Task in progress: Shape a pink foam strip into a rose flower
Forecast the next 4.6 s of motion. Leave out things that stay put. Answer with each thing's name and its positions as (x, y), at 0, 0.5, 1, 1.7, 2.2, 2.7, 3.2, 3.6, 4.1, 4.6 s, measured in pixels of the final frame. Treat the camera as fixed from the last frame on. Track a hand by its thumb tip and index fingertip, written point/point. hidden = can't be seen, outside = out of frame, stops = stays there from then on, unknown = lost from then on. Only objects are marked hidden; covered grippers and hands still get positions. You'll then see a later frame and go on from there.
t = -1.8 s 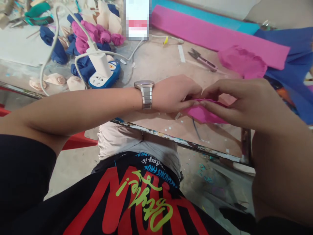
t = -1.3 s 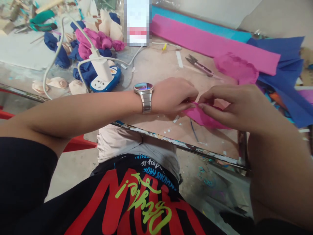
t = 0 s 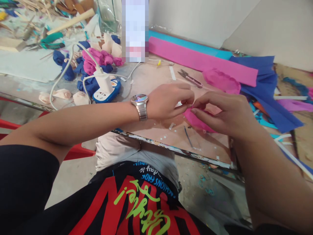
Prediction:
pink crinkled foam strip: (198, 121) (197, 117) (198, 117) (197, 115) (197, 116) (198, 116) (197, 117) (195, 116) (196, 115) (196, 111)
left hand: (190, 104)/(189, 107) (193, 102)/(191, 104) (191, 104)/(190, 106) (199, 101)/(192, 103) (199, 101)/(190, 104) (200, 100)/(190, 104) (195, 101)/(188, 106) (193, 101)/(185, 107) (200, 102)/(190, 102) (200, 100)/(191, 103)
right hand: (195, 110)/(196, 110) (194, 107)/(195, 107) (195, 106)/(197, 104) (195, 107)/(193, 102) (195, 106)/(196, 104) (194, 106)/(195, 104) (195, 105)/(195, 104) (193, 105)/(192, 103) (195, 104)/(197, 103) (195, 105)/(195, 103)

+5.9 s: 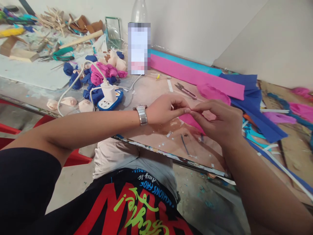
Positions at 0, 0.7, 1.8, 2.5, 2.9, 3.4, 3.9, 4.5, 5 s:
pink crinkled foam strip: (192, 122) (186, 110) (191, 112) (188, 114) (189, 115) (188, 114) (187, 112) (187, 111) (190, 113)
left hand: (193, 110)/(188, 113) (186, 97)/(180, 103) (189, 105)/(186, 104) (192, 103)/(186, 108) (194, 105)/(186, 109) (191, 105)/(187, 107) (190, 104)/(185, 107) (191, 104)/(189, 106) (193, 106)/(196, 106)
right hand: (190, 113)/(191, 112) (187, 99)/(185, 100) (192, 104)/(192, 107) (188, 106)/(189, 108) (190, 107)/(187, 108) (190, 106)/(191, 108) (190, 106)/(190, 108) (190, 105)/(192, 108) (190, 105)/(196, 107)

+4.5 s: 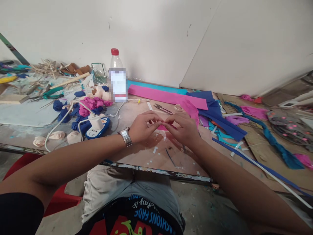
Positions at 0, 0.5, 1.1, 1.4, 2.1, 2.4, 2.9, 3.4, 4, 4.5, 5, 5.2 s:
left hand: (163, 122)/(164, 123) (165, 124)/(169, 123) (166, 124)/(174, 119) (167, 124)/(170, 120) (165, 124)/(164, 125) (166, 125)/(164, 126) (165, 121)/(162, 122) (165, 124)/(163, 123) (166, 124)/(164, 123) (165, 122)/(161, 121) (165, 122)/(163, 124) (164, 122)/(163, 124)

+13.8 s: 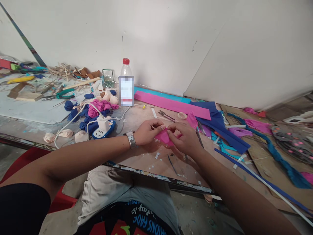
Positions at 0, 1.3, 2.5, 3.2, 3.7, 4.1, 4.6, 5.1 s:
left hand: (167, 126)/(164, 131) (168, 128)/(165, 132) (167, 129)/(166, 135) (167, 129)/(164, 136) stops

